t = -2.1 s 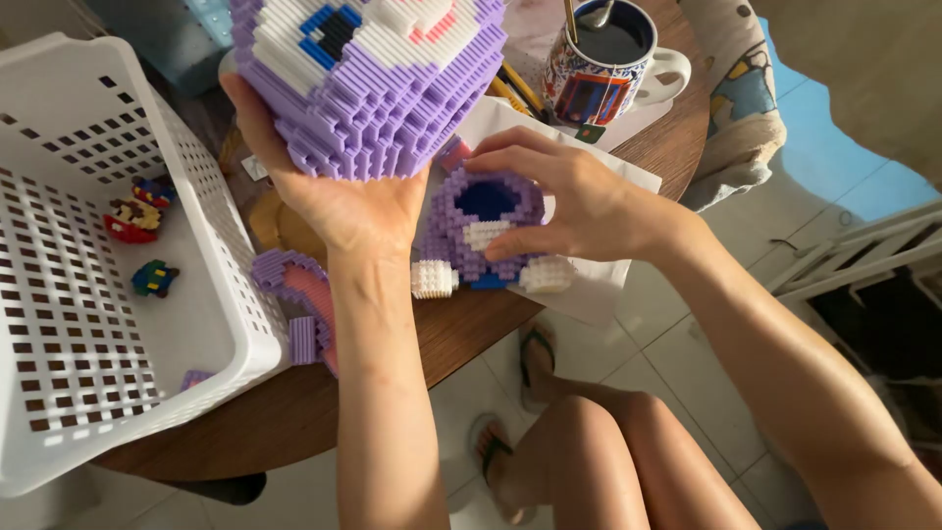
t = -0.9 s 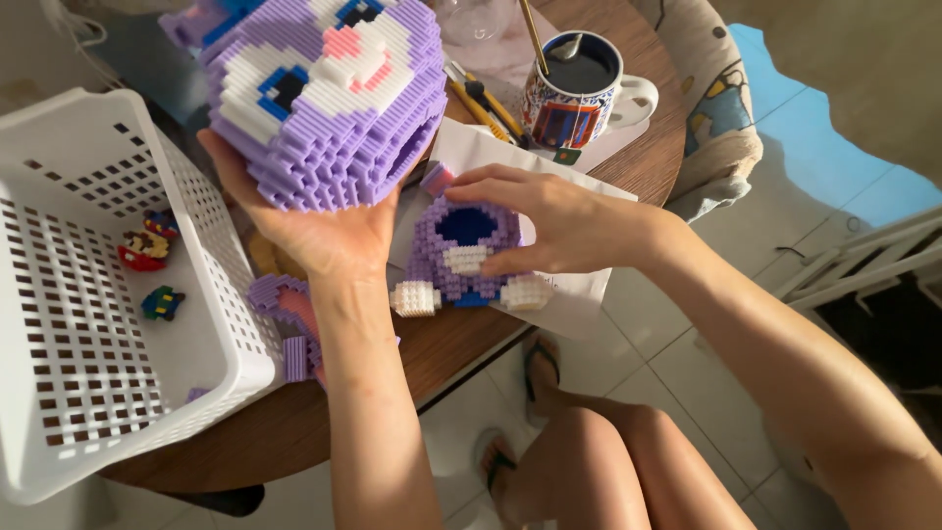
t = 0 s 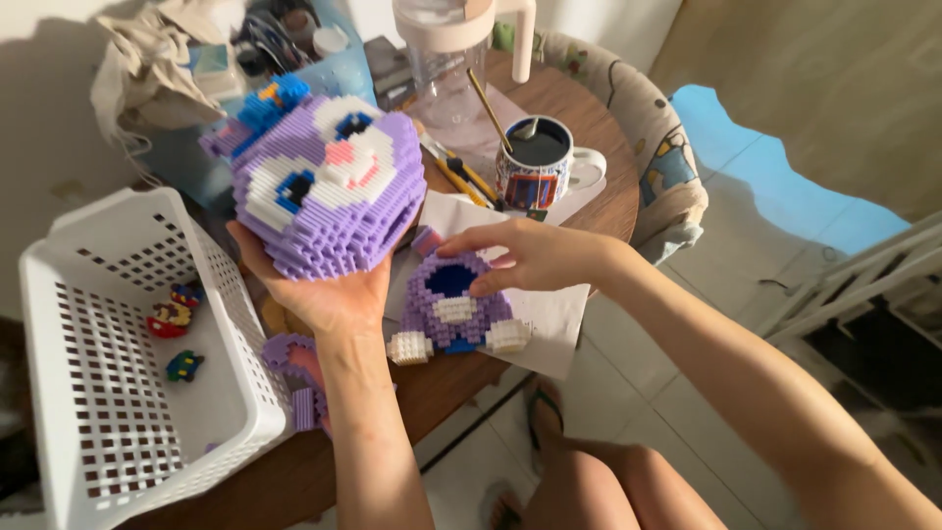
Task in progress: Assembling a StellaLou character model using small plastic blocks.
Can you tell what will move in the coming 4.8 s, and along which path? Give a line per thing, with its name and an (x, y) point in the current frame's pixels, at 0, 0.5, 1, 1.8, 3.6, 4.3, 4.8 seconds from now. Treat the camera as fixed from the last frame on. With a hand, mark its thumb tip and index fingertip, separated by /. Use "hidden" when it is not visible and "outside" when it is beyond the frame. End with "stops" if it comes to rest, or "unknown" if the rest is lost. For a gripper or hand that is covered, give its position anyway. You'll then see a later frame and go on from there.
purple block rabbit head: (327, 183) (324, 181) (323, 180) (352, 189) (460, 239) (466, 240) (469, 240)
left hand: (226, 231)/(279, 154) (222, 233)/(279, 157) (220, 230)/(278, 155) (244, 231)/(306, 166) unknown
right hand: (476, 295)/(440, 255) (465, 263)/(463, 247) (454, 265)/(477, 258) (477, 186)/(490, 200) (478, 257)/(484, 193) unknown

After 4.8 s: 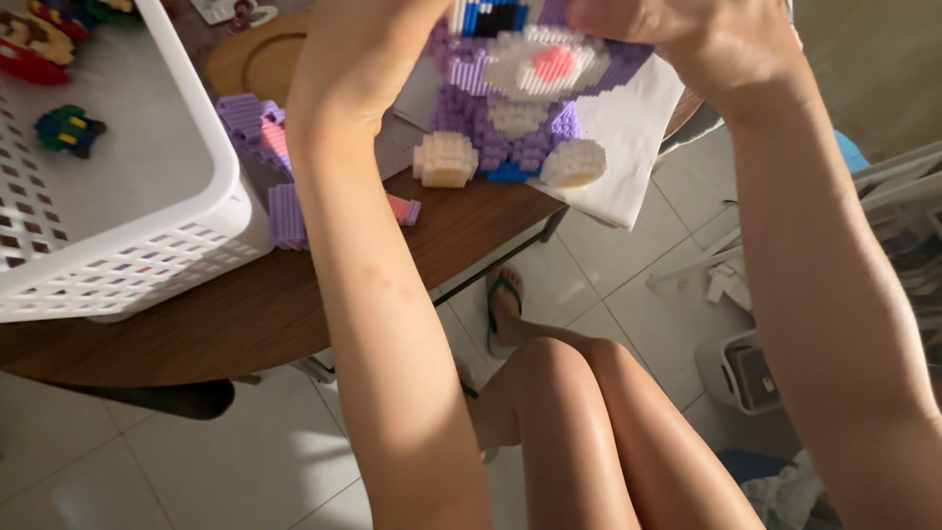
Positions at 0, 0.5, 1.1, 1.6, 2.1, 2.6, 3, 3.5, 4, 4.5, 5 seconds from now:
purple block rabbit head: (537, 37) (549, 15) outside outside outside outside outside outside outside outside outside
purple block body with white feet: (508, 137) (508, 137) (516, 141) (518, 130) (519, 112) (522, 80) (532, 68) (527, 84) (521, 80) (508, 94) (511, 105)

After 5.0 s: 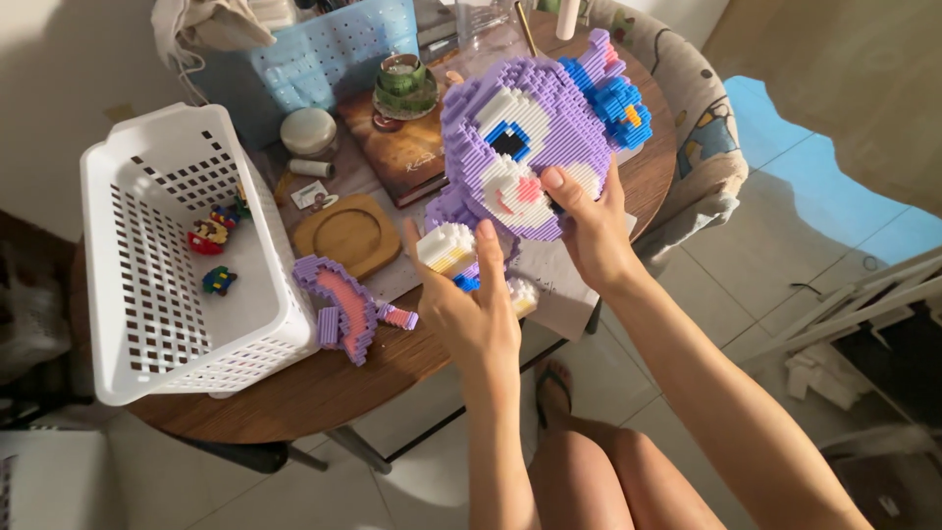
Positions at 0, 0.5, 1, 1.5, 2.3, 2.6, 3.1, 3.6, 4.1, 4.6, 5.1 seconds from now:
purple block rabbit head: (525, 146) (523, 142) (559, 121) (661, 155) (708, 296) (533, 252) (518, 259) stops
purple block body with white feet: (464, 250) (462, 248) (451, 254) (449, 296) (484, 425) (433, 411) (471, 412) outside outside outside outside
left hand: (488, 227)/(404, 216) (480, 227)/(395, 217) (437, 255)/(418, 250) (392, 326)/(438, 287) (430, 428)/(475, 395) (367, 423)/(417, 385) (409, 393)/(454, 369) (528, 497)/(468, 402) outside outside outside
right hand: (553, 173)/(567, 133) (551, 170)/(565, 133) (595, 152)/(585, 121) (710, 199)/(664, 172) (707, 334)/(737, 256) (531, 295)/(575, 196) (610, 381)/(627, 259) outside outside outside outside

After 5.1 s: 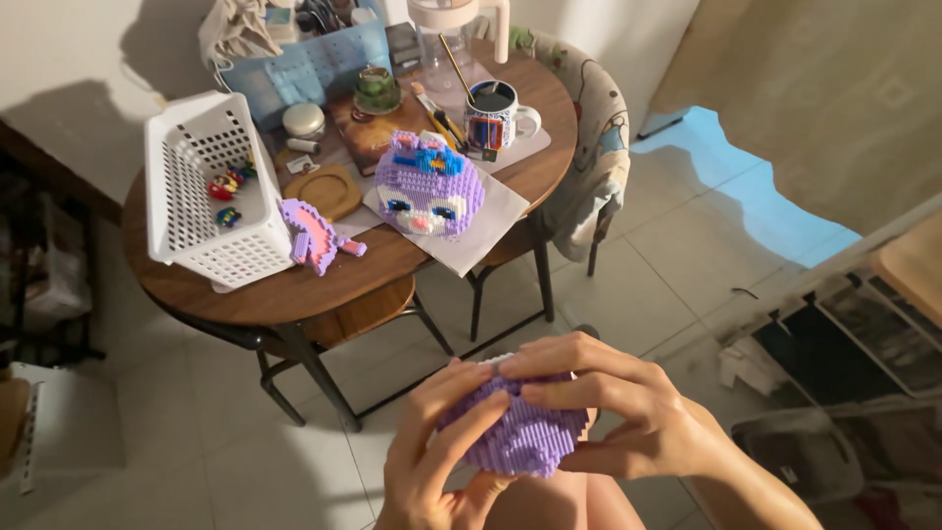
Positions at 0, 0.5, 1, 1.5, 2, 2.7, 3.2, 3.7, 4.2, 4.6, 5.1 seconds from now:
purple block body with white feet: (515, 423) (498, 419) (497, 408) (500, 397) (496, 398) (492, 391) (487, 392) (488, 397) (494, 388) (490, 393) (484, 385)
left hand: (531, 458)/(497, 391) (497, 465)/(459, 391) (517, 438)/(475, 365) (506, 437)/(464, 361) (502, 438)/(461, 370) (508, 440)/(453, 373) (497, 440)/(445, 371) (500, 441)/(446, 372) (512, 436)/(458, 370) (507, 439)/(454, 374) (497, 426)/(448, 366)
right hand: (544, 461)/(525, 390) (530, 446)/(509, 361) (526, 441)/(501, 362) (538, 415)/(519, 337) (539, 425)/(519, 335) (555, 398)/(554, 362) (555, 395)/(552, 352) (558, 394)/(555, 356) (559, 410)/(561, 374) (560, 417)/(555, 381) (560, 388)/(543, 363)

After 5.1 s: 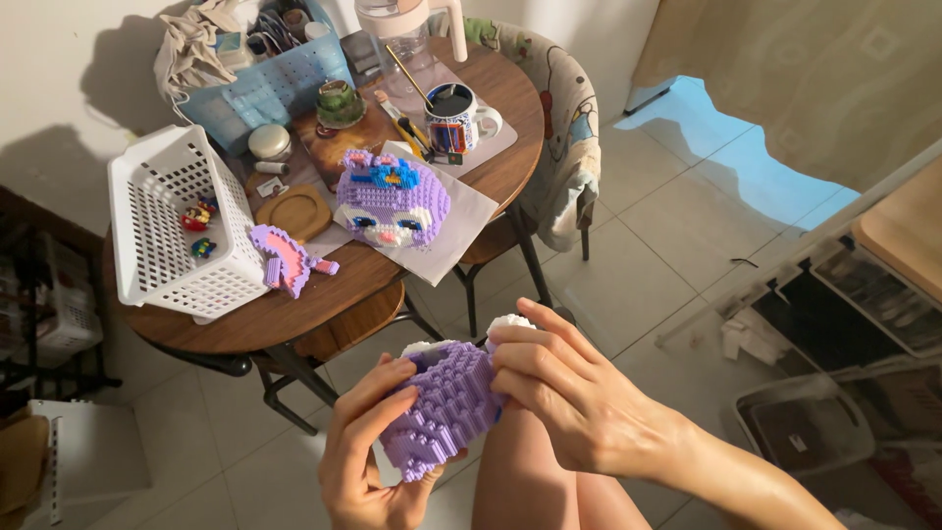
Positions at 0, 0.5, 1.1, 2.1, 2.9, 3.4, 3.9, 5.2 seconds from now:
purple block body with white feet: (445, 402) (453, 391) (450, 396) (465, 391) (467, 401) (468, 402) (474, 411) (491, 406)
left hand: (461, 441)/(407, 387) (481, 419)/(415, 360) (496, 420)/(408, 343) (463, 417)/(435, 356) (472, 443)/(431, 380) (475, 441)/(443, 386) (481, 458)/(449, 392) (488, 462)/(432, 400)
right hand: (523, 399)/(498, 377) (498, 458)/(458, 367) (482, 438)/(469, 388) (490, 445)/(452, 370) (494, 450)/(467, 367) (497, 453)/(466, 381) (503, 461)/(481, 380) (536, 458)/(539, 386)

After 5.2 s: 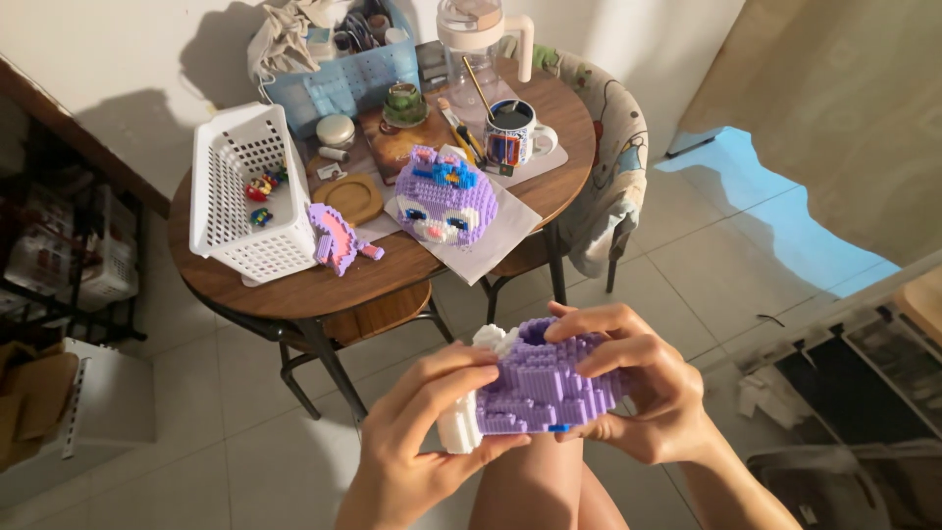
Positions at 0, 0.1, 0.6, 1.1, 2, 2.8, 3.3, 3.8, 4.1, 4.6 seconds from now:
purple block body with white feet: (537, 383) (543, 379) (547, 382) (555, 377) (549, 368) (549, 358) (547, 357) (529, 369) (516, 368) (525, 392)
left hand: (525, 436)/(486, 367) (527, 442)/(486, 370) (525, 442)/(488, 386) (537, 429)/(515, 388) (539, 411)/(520, 375) (544, 406)/(532, 381) (533, 396)/(524, 372) (504, 420)/(467, 322) (495, 409)/(484, 342) (492, 412)/(502, 356)
right hand: (574, 438)/(586, 371) (579, 436)/(596, 368) (581, 438)/(598, 373) (582, 437)/(599, 375) (559, 425)/(581, 364) (545, 400)/(571, 358) (538, 401)/(565, 357) (546, 417)/(568, 357) (540, 407)/(524, 335) (541, 436)/(528, 365)

